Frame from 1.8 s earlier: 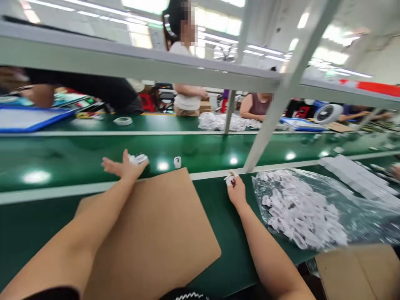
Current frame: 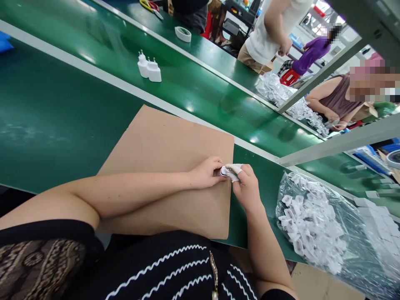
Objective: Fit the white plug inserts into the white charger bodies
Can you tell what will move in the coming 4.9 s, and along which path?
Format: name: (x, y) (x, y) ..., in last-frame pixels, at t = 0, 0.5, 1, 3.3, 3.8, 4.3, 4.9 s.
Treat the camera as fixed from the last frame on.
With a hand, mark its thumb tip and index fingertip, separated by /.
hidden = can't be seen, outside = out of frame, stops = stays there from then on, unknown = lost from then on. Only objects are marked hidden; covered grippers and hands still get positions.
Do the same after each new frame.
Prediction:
white charger body: (224, 172) (225, 170) (225, 170) (166, 86) stops
white plug insert: (229, 170) (232, 169) (240, 175) (156, 56) stops
left hand: (227, 178)/(227, 175) (227, 178)/(226, 175) (229, 173)/(227, 164) (217, 153)/(218, 146) stops
right hand: (235, 174)/(226, 165) (233, 175)/(223, 169) (234, 170)/(239, 163) (335, 270)/(346, 268) (291, 180)/(302, 186) (295, 196)/(304, 192) (274, 179)/(275, 173)

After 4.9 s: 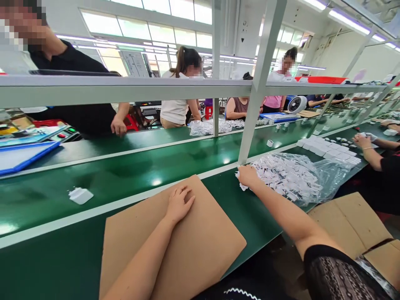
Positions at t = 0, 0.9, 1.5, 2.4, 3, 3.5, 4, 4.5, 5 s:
white plug insert: (238, 174) (207, 197) (204, 200) (203, 207) stops
left hand: (192, 196)/(191, 190) (195, 195)/(194, 188) (197, 194)/(194, 186) (192, 196)/(192, 190) (191, 196)/(192, 190) (191, 196)/(191, 190) (192, 196)/(192, 190) (194, 194)/(193, 187) (210, 170)/(207, 168)
right hand: (241, 176)/(240, 172) (202, 199)/(204, 196) (202, 204)/(201, 198) (197, 212)/(199, 206) (196, 214)/(199, 209) (195, 215)/(197, 209) (195, 214)/(197, 208) (197, 209)/(199, 206) (196, 212)/(198, 208)

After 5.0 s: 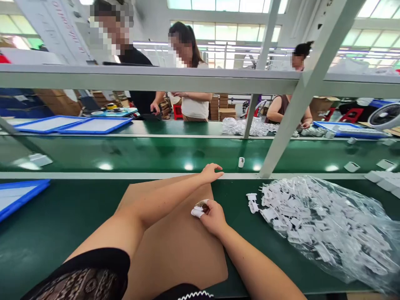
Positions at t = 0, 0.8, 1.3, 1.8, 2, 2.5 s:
white charger body: (241, 162) (216, 170) (182, 204) stops
white plug insert: (198, 210) (209, 197) (208, 196) (198, 204) (199, 204) (202, 204)
left hand: (223, 173)/(222, 171) (219, 174)/(218, 170) (201, 214)/(201, 202) (199, 211)/(200, 208) stops
right hand: (191, 212)/(196, 208) (205, 197)/(209, 193) (205, 194)/(208, 192) (198, 203)/(195, 200) (201, 203)/(197, 200) (204, 205)/(201, 203)

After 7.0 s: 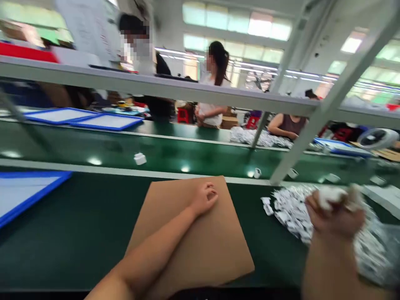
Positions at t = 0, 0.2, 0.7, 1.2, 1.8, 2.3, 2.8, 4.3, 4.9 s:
white charger body: (257, 173) (257, 173) (257, 173) (257, 173) (243, 179) (218, 202) (214, 204) (214, 206) (219, 207)
white plug insert: (266, 201) (266, 201) (258, 201) (246, 200) (247, 194) (234, 203) (233, 200) (228, 206) (230, 207)
left hand: (216, 197)/(217, 196) (215, 197)/(216, 197) (215, 196)/(215, 197) (236, 181)/(229, 173) (235, 183)/(235, 180) (228, 215)/(226, 203) (228, 214)/(225, 209) (228, 213)/(223, 212) (228, 213)/(224, 213)

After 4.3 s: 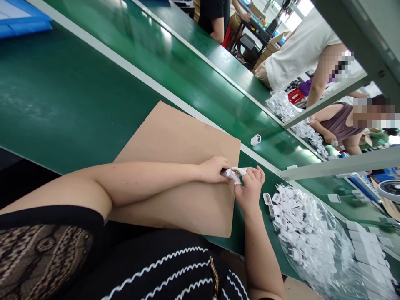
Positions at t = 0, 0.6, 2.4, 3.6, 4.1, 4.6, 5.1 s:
white charger body: (227, 172) (231, 176) (162, 67) stops
white plug insert: (233, 173) (231, 174) (194, 86) stops
white charger body: (256, 140) (256, 140) (254, 148) (234, 183) (231, 182) stops
white plug insert: hidden hidden (263, 181) (244, 178) (242, 176) (236, 176) (235, 176)
left hand: (233, 182)/(227, 178) (232, 182)/(228, 179) (237, 149)/(233, 146) (233, 183)/(231, 179) (232, 182)/(232, 178) (233, 183)/(231, 179) (233, 183)/(229, 180)
right hand: (239, 179)/(232, 171) (239, 179)/(231, 176) (262, 182)/(259, 175) (247, 181)/(247, 175) (245, 175)/(241, 171) (241, 180)/(238, 171) (242, 181)/(232, 174)

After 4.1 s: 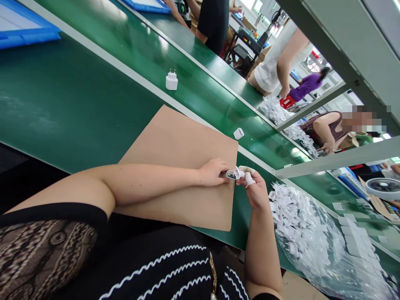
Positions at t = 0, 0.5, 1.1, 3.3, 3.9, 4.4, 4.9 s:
white charger body: (231, 174) (229, 173) (230, 174) (241, 106) stops
white charger body: (239, 133) (239, 133) (239, 133) (250, 140) (248, 160) (230, 168) (229, 165)
white charger body: (282, 159) (282, 159) (282, 159) (282, 159) (273, 174) (262, 184) (262, 197)
white plug insert: hidden hidden hidden hidden hidden (284, 195) (264, 185)
left hand: (230, 180)/(230, 176) (231, 181)/(229, 177) (231, 181)/(227, 178) (250, 149)/(246, 136) (248, 169)/(245, 158) (235, 175)/(235, 165) (237, 198)/(237, 186)
right hand: (243, 172)/(239, 168) (239, 177)/(236, 169) (239, 179)/(230, 173) (276, 199)/(274, 190) (274, 198)/(271, 189) (281, 199)/(283, 192) (267, 184)/(262, 178)

